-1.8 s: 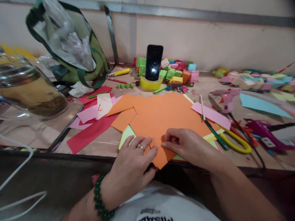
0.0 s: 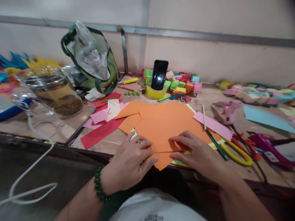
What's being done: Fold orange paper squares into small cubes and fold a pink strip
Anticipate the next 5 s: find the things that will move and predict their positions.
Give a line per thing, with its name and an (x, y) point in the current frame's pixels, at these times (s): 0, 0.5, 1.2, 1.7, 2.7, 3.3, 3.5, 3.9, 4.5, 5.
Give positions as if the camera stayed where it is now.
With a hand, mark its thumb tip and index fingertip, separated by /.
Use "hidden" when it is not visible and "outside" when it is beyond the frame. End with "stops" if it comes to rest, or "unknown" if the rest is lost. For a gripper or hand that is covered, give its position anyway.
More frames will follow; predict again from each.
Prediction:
folded orange paper square: (164, 147) (174, 131) (169, 137) (168, 135) (161, 143) (158, 143) (160, 144) (158, 145) (162, 144) (162, 145)
left hand: (157, 158)/(156, 158) (160, 141)/(146, 118) (173, 143)/(164, 124) (163, 140)/(155, 123) (165, 163)/(160, 146) (166, 173)/(156, 145) (163, 172)/(155, 145) (165, 177)/(154, 148) (163, 178)/(154, 147) (162, 174)/(156, 149)
right hand: (173, 151)/(171, 143) (185, 138)/(180, 142) (176, 144)/(177, 134) (178, 138)/(175, 134) (166, 136)/(169, 139) (161, 137)/(164, 139) (166, 137)/(169, 141) (160, 147)/(163, 149) (176, 145)/(179, 148) (171, 148)/(172, 151)

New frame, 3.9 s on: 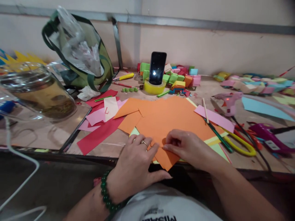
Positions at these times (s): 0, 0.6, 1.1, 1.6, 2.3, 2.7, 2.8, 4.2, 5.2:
folded orange paper square: (163, 143) (167, 142) (166, 143) (170, 143) (168, 143) (174, 135) (177, 131) (180, 138) (178, 145)
left hand: (173, 177)/(159, 147) (171, 178)/(158, 146) (170, 174)/(160, 148) (170, 172)/(162, 149) (172, 174)/(158, 155) (164, 152)/(146, 121) (161, 143)/(142, 118) (164, 139)/(166, 117) (177, 142)/(177, 131)
right hand: (164, 145)/(168, 147) (181, 142)/(184, 145) (175, 145)/(176, 148) (179, 147)/(180, 141) (171, 145)/(169, 145) (186, 138)/(183, 140) (190, 137)/(188, 138) (196, 143)/(208, 120) (199, 142)/(195, 131)

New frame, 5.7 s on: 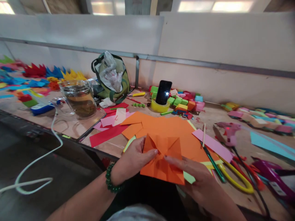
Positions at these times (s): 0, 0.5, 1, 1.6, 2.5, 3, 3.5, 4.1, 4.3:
folded orange paper square: (162, 158) (169, 155) (167, 158) (166, 150) (164, 153) (161, 158) (162, 162) (161, 157) (160, 155)
left hand: (161, 151)/(164, 141) (154, 191)/(162, 152) (150, 165)/(165, 166) (163, 157)/(151, 136) (163, 158)/(161, 148) (158, 168)/(143, 131) (148, 172)/(152, 169) (154, 166)/(150, 152) (156, 162)/(147, 137)
right hand: (176, 176)/(164, 160) (180, 167)/(174, 161) (176, 171)/(172, 163) (171, 158)/(178, 146) (165, 159)/(174, 138) (166, 176)/(164, 164) (168, 175)/(165, 172) (165, 168)/(172, 155) (164, 163)/(183, 139)

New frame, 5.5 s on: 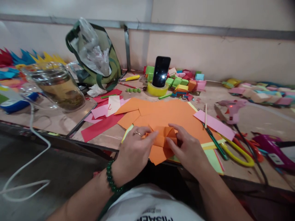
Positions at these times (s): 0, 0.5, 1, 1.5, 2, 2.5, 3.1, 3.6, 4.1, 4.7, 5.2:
folded orange paper square: (163, 137) (163, 137) (164, 136) (164, 136) (160, 140) (163, 142) (163, 143) (162, 138) (190, 93) (182, 107) (179, 107)
left hand: (150, 141)/(158, 131) (157, 158)/(158, 149) (149, 135)/(154, 119) (153, 133)/(156, 129) (161, 157)/(157, 142) (162, 180)/(155, 140) (163, 183)/(160, 144) (159, 145)/(157, 134) (186, 91)/(181, 95) (172, 97)/(176, 106) (170, 94)/(171, 109)
right hand: (170, 138)/(169, 126) (170, 142)/(177, 120) (168, 135)/(171, 126) (173, 139)/(170, 138) (176, 147)/(164, 141) (173, 151)/(170, 143) (184, 153)/(171, 147) (171, 142)/(168, 141) (204, 92)/(204, 84) (182, 115)/(189, 109) (187, 116)/(184, 123)

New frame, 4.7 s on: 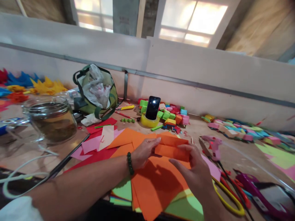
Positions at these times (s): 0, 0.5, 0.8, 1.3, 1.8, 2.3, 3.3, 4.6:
folded orange paper square: (171, 148) (169, 147) (170, 151) (170, 152) (169, 154) (173, 156) (175, 159) (175, 167)
left hand: (163, 138)/(167, 145) (161, 136)/(163, 148) (165, 142)/(162, 155) (168, 143)/(167, 151) (167, 144)/(161, 155) (169, 146)/(160, 157) (170, 147)/(159, 157) (160, 155)/(167, 144)
right hand: (172, 156)/(177, 149) (176, 158)/(175, 164) (174, 153)/(180, 153) (176, 156)/(181, 151) (182, 154)/(194, 140) (180, 158)/(191, 138) (188, 160)/(199, 138) (177, 158)/(181, 142)

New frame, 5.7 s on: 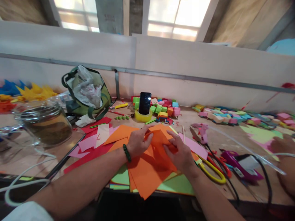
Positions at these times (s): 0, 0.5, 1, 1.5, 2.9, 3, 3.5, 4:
left hand: (151, 134)/(153, 125) (153, 135)/(153, 125) (157, 136)/(154, 131) (156, 134)/(158, 136) (157, 139)/(158, 139) (157, 140)/(157, 139) (159, 144)/(161, 142) (158, 146)/(157, 147)
right hand: (165, 144)/(167, 132) (166, 144)/(168, 131) (168, 142)/(173, 129) (166, 142)/(171, 129) (168, 140)/(175, 127) (167, 142)/(172, 128) (170, 139)/(177, 127) (168, 140)/(174, 128)

